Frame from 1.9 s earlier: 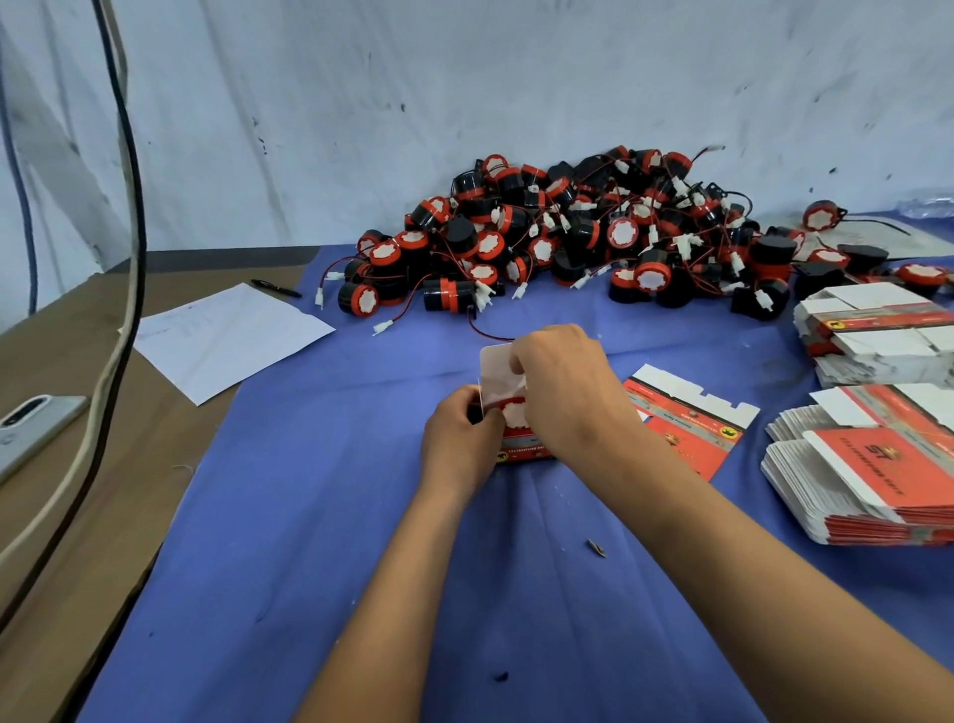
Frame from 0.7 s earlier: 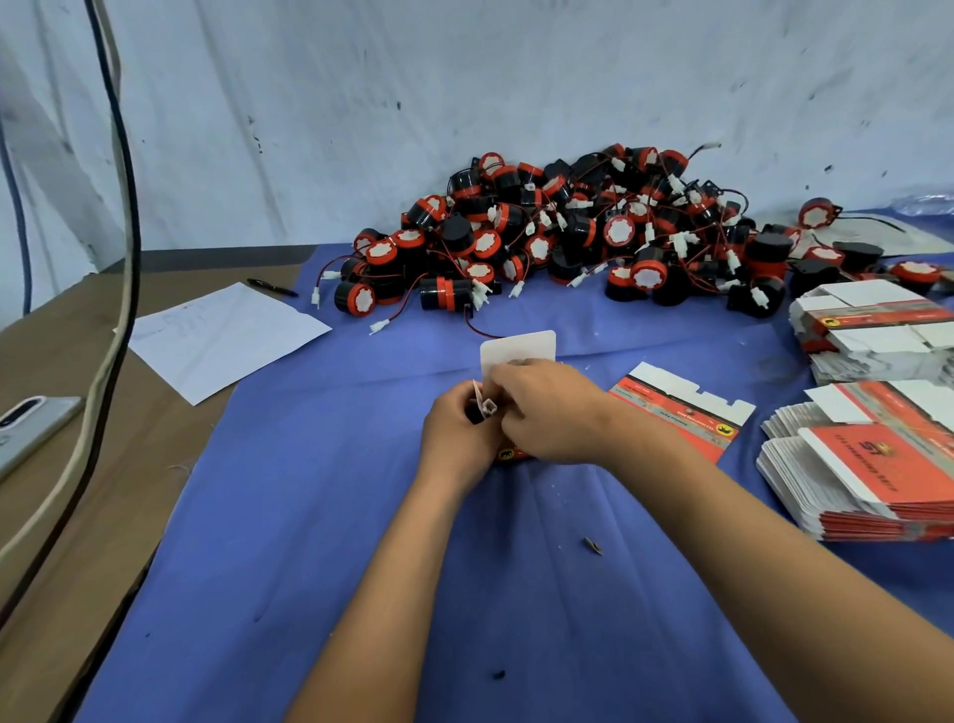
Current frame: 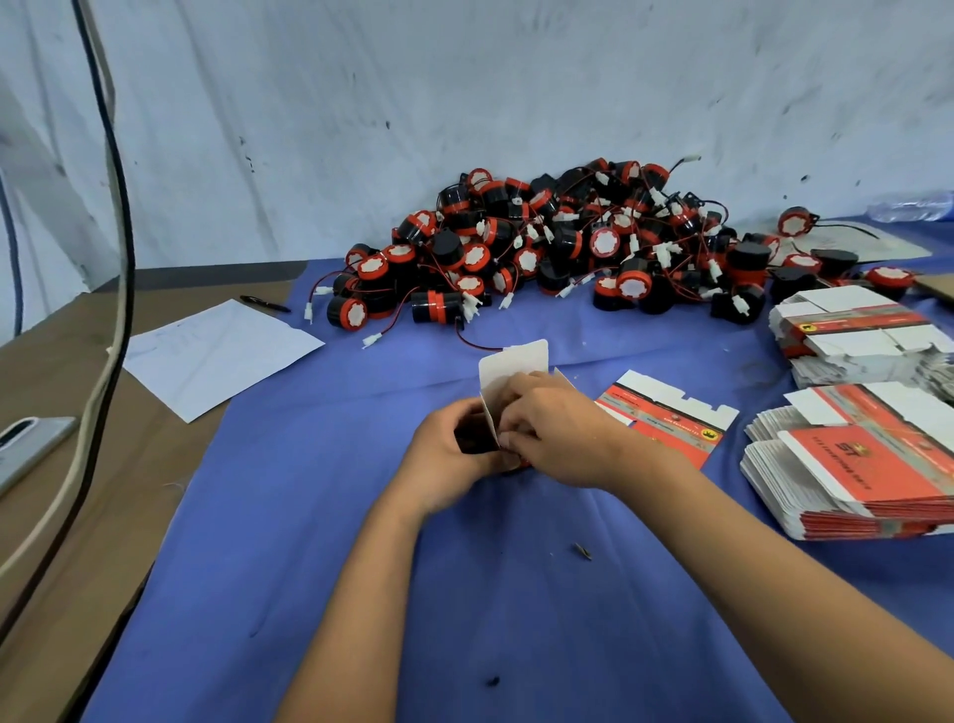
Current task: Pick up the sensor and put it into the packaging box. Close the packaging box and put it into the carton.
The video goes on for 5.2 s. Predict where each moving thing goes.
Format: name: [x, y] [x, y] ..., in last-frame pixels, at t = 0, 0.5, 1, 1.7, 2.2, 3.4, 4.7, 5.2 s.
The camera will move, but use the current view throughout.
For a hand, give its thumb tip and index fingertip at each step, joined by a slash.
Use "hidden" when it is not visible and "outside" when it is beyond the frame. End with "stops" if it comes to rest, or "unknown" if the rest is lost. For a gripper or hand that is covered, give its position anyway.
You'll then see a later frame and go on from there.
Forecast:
red and white packaging box: [511, 414] [529, 435] [516, 442] [524, 442] [515, 439] [528, 444] [525, 429] outside
left hand: [514, 462]/[508, 424] [508, 455]/[514, 413] [489, 443]/[511, 412] [524, 468]/[522, 414] [525, 468]/[507, 389] [503, 442]/[511, 432] [532, 450]/[537, 414] outside
right hand: [505, 431]/[512, 450] [547, 411]/[543, 410] [536, 435]/[525, 421] [522, 455]/[523, 423] [534, 437]/[500, 406] [533, 452]/[527, 419] [562, 466]/[540, 433] outside

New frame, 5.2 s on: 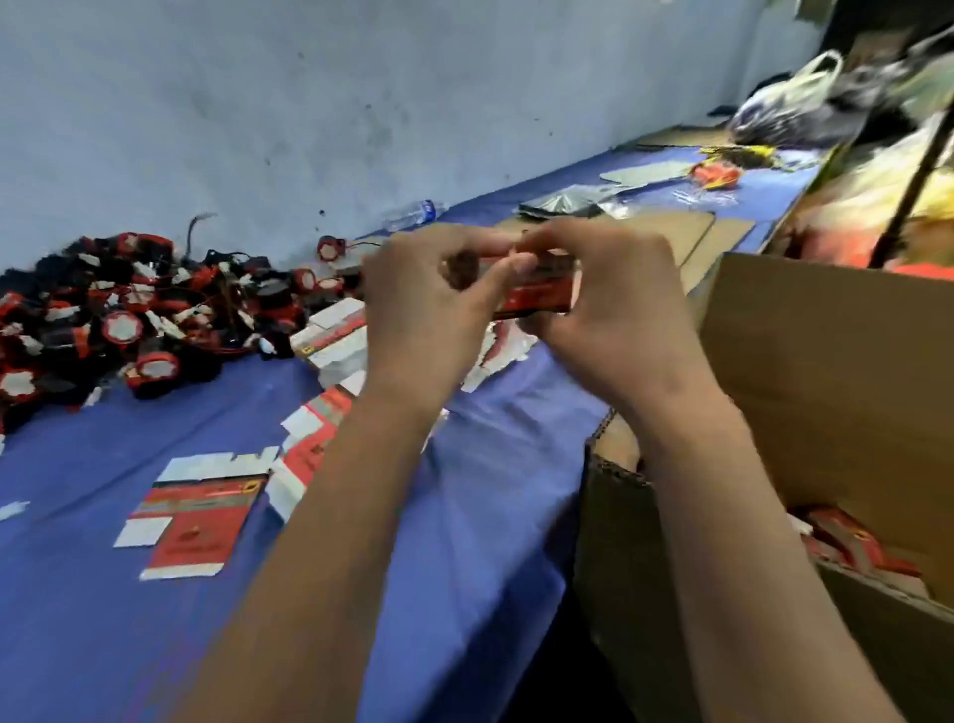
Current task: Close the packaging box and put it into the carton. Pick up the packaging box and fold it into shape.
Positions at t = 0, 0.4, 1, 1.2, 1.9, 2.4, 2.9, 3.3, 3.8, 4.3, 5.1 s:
red and white packaging box: [528, 285] [747, 467] hidden hidden hidden hidden hidden hidden hidden hidden hidden
red and white packaging box: [198, 511] [198, 511] [187, 506] [77, 518] outside outside outside outside outside outside [41, 555]
left hand: [526, 258]/[519, 238] [656, 316]/[655, 285] [234, 517]/[153, 502] [138, 531]/[26, 495] outside outside outside outside outside outside outside
right hand: [525, 315]/[514, 253] [668, 355]/[696, 283] [175, 466]/[169, 451] [88, 508]/[129, 449] outside/[31, 521] [2, 598]/[72, 531] [9, 583]/[91, 530] [17, 585]/[80, 560] outside outside/[34, 603] [36, 534]/outside

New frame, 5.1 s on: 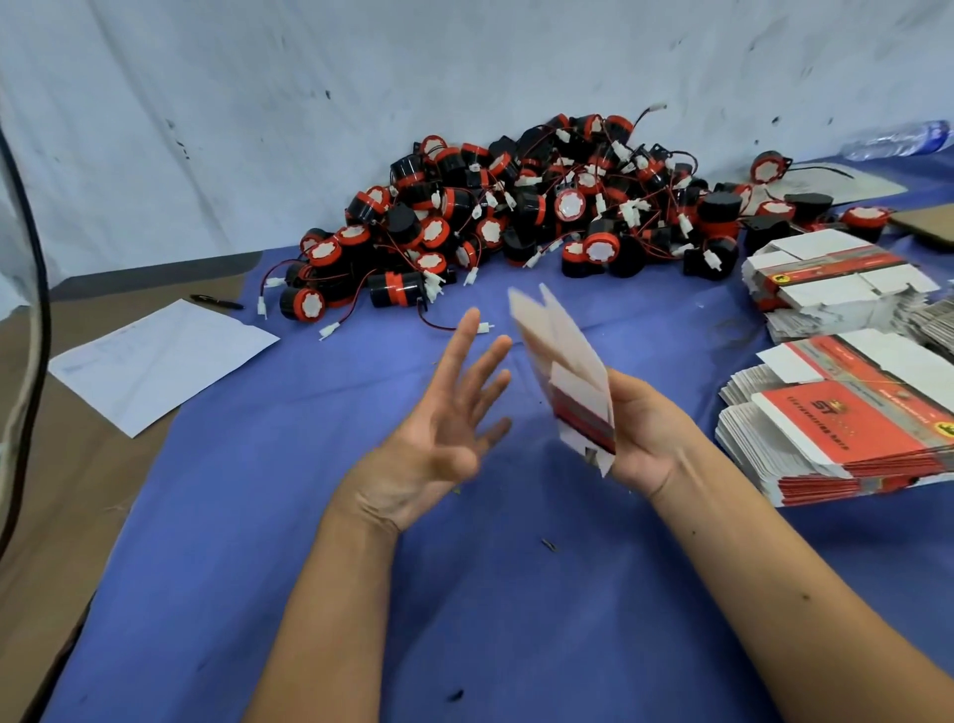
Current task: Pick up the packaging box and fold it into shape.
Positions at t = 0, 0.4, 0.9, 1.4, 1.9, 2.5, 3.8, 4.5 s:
red and white packaging box: [569, 382] [523, 395] [478, 387] [565, 356] [544, 377] [570, 358] [482, 362] [509, 370]
left hand: [508, 455]/[488, 329] [577, 451]/[469, 330] [493, 372]/[504, 371] [497, 361]/[516, 349] [526, 398]/[537, 367] [536, 363]/[504, 317] [472, 353]/[472, 340] [486, 358]/[486, 306]
right hand: [567, 361]/[542, 362] [534, 367]/[499, 379] [504, 448]/[510, 318] [552, 343]/[625, 284] [540, 358]/[592, 312] [580, 328]/[576, 331] [496, 381]/[505, 388] [502, 378]/[519, 358]

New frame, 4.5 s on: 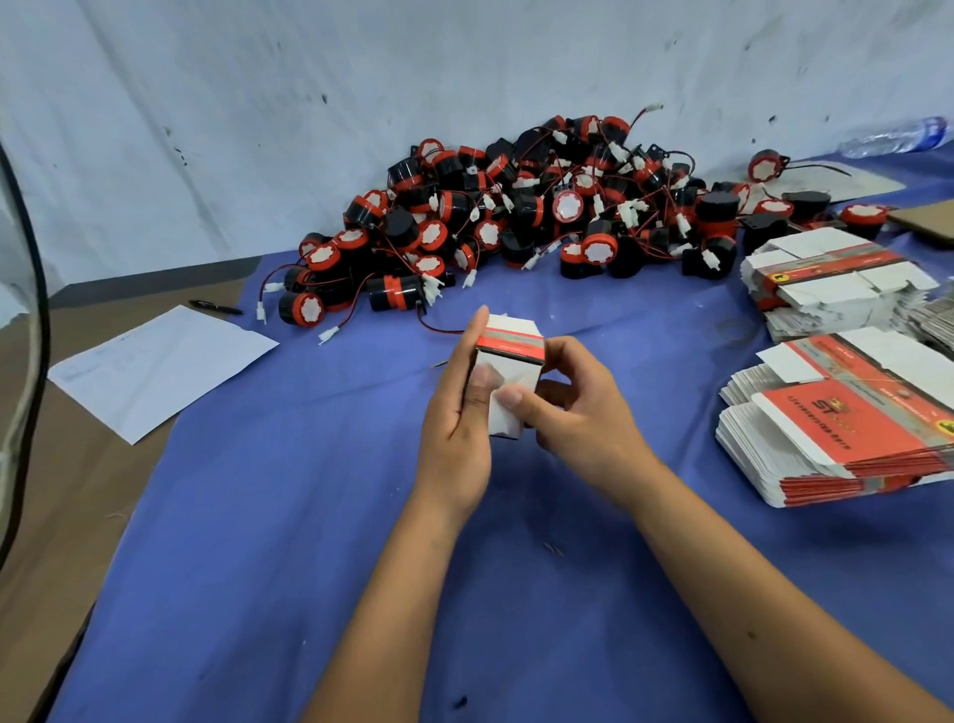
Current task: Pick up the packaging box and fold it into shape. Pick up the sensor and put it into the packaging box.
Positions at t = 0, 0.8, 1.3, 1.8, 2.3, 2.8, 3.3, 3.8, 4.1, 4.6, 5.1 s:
red and white packaging box: [508, 373] [504, 379] [500, 374] [526, 325] [473, 372] [434, 411] [456, 450] [444, 430] [453, 424] [477, 411] [465, 415]
red and black wired sensor: [598, 247] [598, 247] [598, 247] [612, 238] [568, 372] [525, 413] [428, 410] [447, 399] [450, 407] [473, 416] [464, 416]
left hand: [485, 361]/[484, 309] [462, 358]/[483, 325] [458, 379]/[466, 364] [491, 338]/[498, 318] [432, 388]/[431, 363] [395, 423]/[397, 417] [424, 418]/[439, 404] [392, 388]/[439, 406] [408, 390]/[434, 422] [461, 400]/[446, 407] [469, 397]/[452, 406]
right hand: [502, 381]/[518, 360] [508, 399]/[528, 368] [561, 346]/[540, 343] [594, 262]/[573, 253] [522, 340]/[577, 342] [483, 439]/[527, 394] [429, 421]/[400, 377] [457, 434]/[412, 381] [470, 420]/[456, 417] [560, 410]/[546, 382] [497, 377]/[490, 388]

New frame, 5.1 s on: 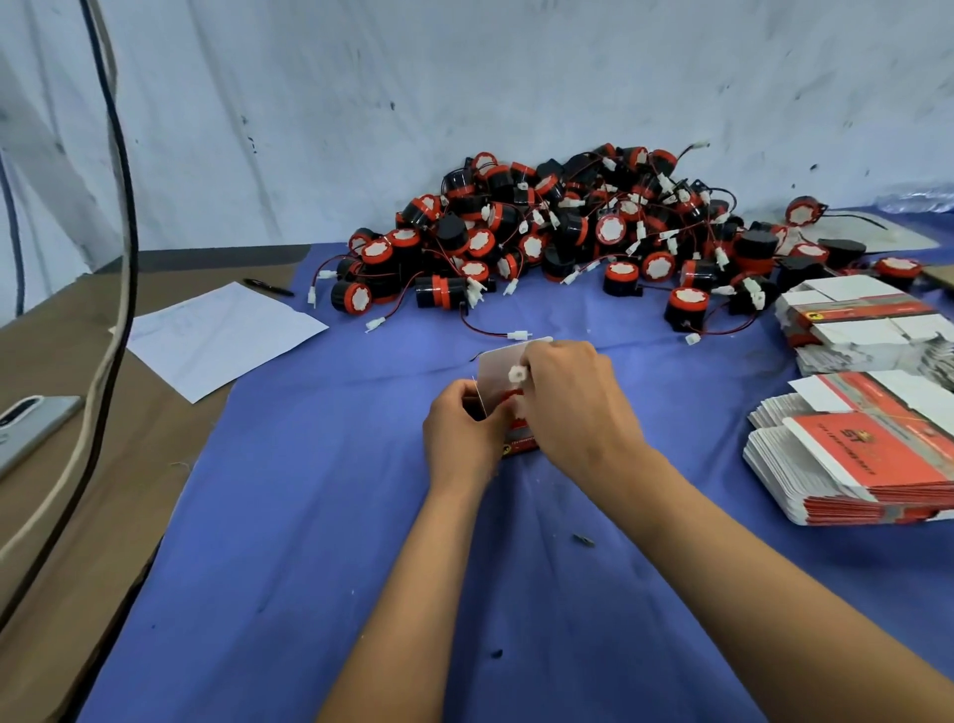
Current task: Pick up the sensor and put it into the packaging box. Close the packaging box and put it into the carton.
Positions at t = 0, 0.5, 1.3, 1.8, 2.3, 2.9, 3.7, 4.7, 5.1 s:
red and white packaging box: [508, 410] [504, 405] [520, 404] [535, 422] [531, 425] [536, 408] [541, 431] stops
red and black wired sensor: [514, 408] [508, 402] hidden hidden hidden [539, 415] hidden hidden hidden
left hand: [513, 394]/[497, 400] [515, 396]/[499, 410] [513, 421]/[503, 423] [527, 411]/[515, 419] [536, 426]/[529, 410] [538, 447]/[532, 397] [506, 421]/[530, 397] [537, 461]/[516, 371] [539, 423]/[556, 389]
right hand: [546, 377]/[540, 386] [540, 386]/[523, 380] [516, 413]/[509, 427] [533, 386]/[510, 405] [512, 395]/[517, 407] [565, 395]/[530, 406] [549, 441]/[542, 405] [557, 427]/[547, 402] [563, 425]/[564, 418]

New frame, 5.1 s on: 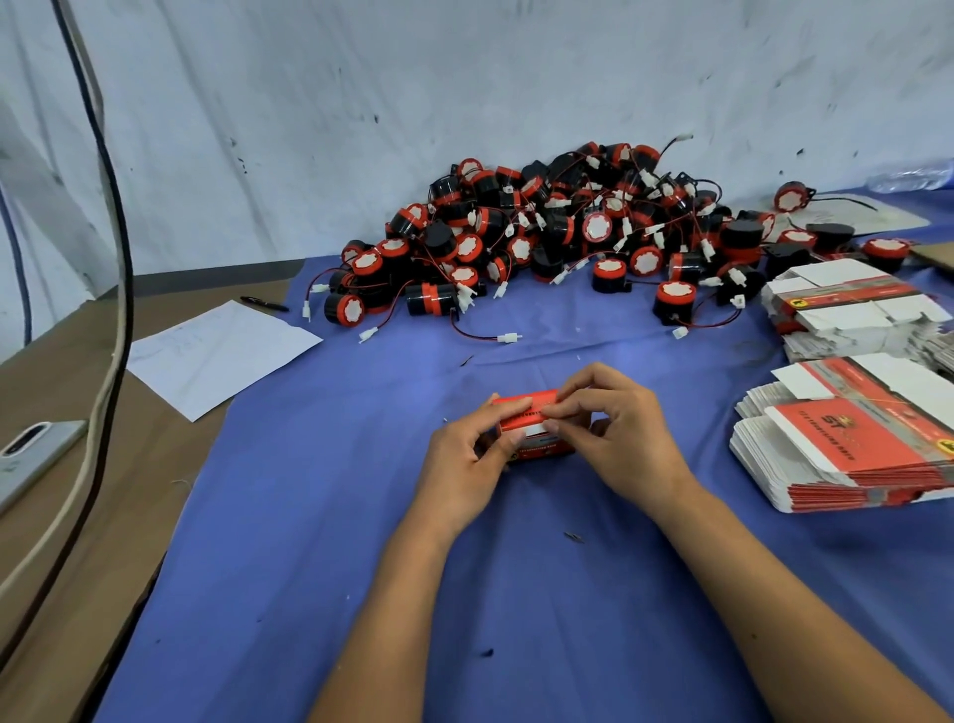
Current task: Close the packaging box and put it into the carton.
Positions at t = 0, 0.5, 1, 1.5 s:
red and white packaging box: [529, 425] [534, 425] [528, 423] [685, 371]
left hand: [524, 424]/[538, 390] [517, 434]/[513, 424] [506, 443]/[513, 433] [680, 351]/[674, 336]
right hand: [549, 424]/[549, 417] [541, 433]/[557, 425] [563, 443]/[553, 450] [690, 397]/[709, 353]

